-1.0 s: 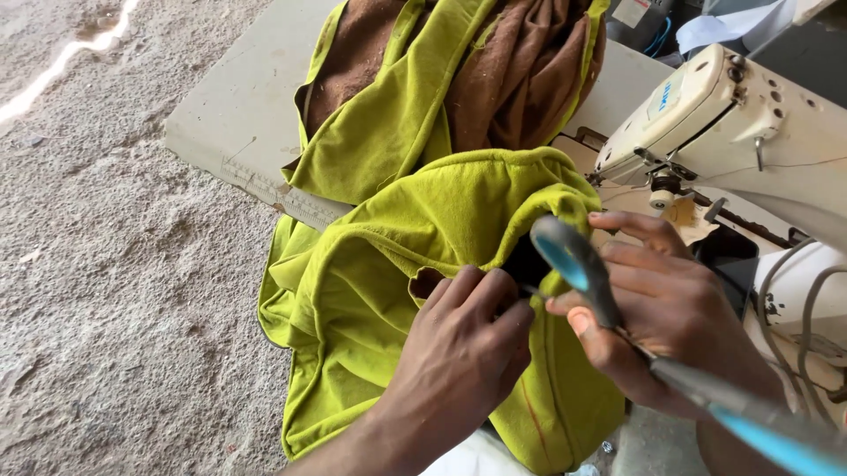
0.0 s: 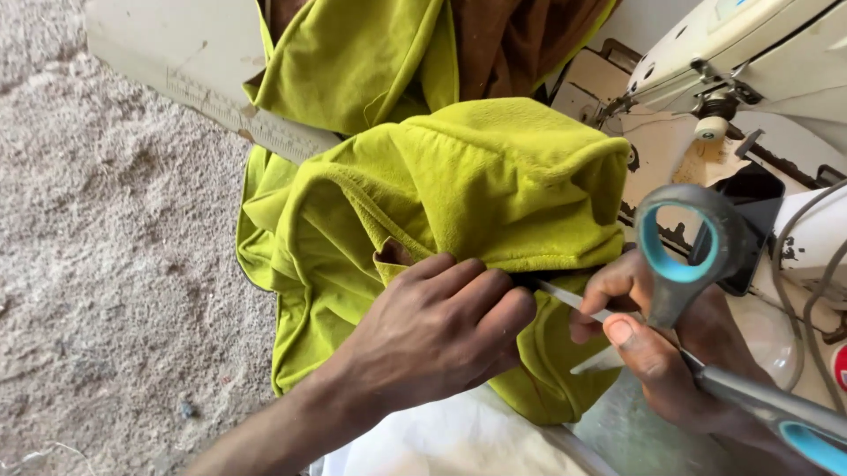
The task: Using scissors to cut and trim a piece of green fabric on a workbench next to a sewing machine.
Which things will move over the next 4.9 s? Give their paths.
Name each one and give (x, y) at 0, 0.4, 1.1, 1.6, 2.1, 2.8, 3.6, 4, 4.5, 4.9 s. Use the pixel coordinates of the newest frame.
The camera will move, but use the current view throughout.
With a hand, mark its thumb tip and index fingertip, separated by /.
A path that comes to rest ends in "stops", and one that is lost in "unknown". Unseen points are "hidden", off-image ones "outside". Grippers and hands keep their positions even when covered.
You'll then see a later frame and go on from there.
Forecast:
lime green fabric garment: (430, 238) (430, 227) (427, 253) (409, 258) (425, 250) (430, 237) (481, 249) (546, 290) (535, 255) (603, 167)
grey and blue handled scissors: (668, 341) (670, 368) (674, 404) (659, 386) (682, 414) (717, 365) outside outside (828, 408) (808, 365)
left hand: (511, 316)/(503, 315) (554, 314)/(530, 329) (541, 339)/(537, 339) (549, 322)/(532, 331) (543, 325)/(514, 343) (553, 328)/(540, 310) (580, 302)/(540, 273) (673, 375)/(605, 349) (586, 285)/(705, 270) (614, 239)/(737, 83)
right hand: (610, 319)/(585, 315) (619, 369)/(609, 350) (691, 395)/(624, 394) (628, 389)/(619, 378) (630, 367)/(608, 398) (706, 354)/(695, 336) (802, 319)/(797, 296) (795, 324)/(788, 287) (787, 387)/(770, 352) (762, 371)/(747, 323)

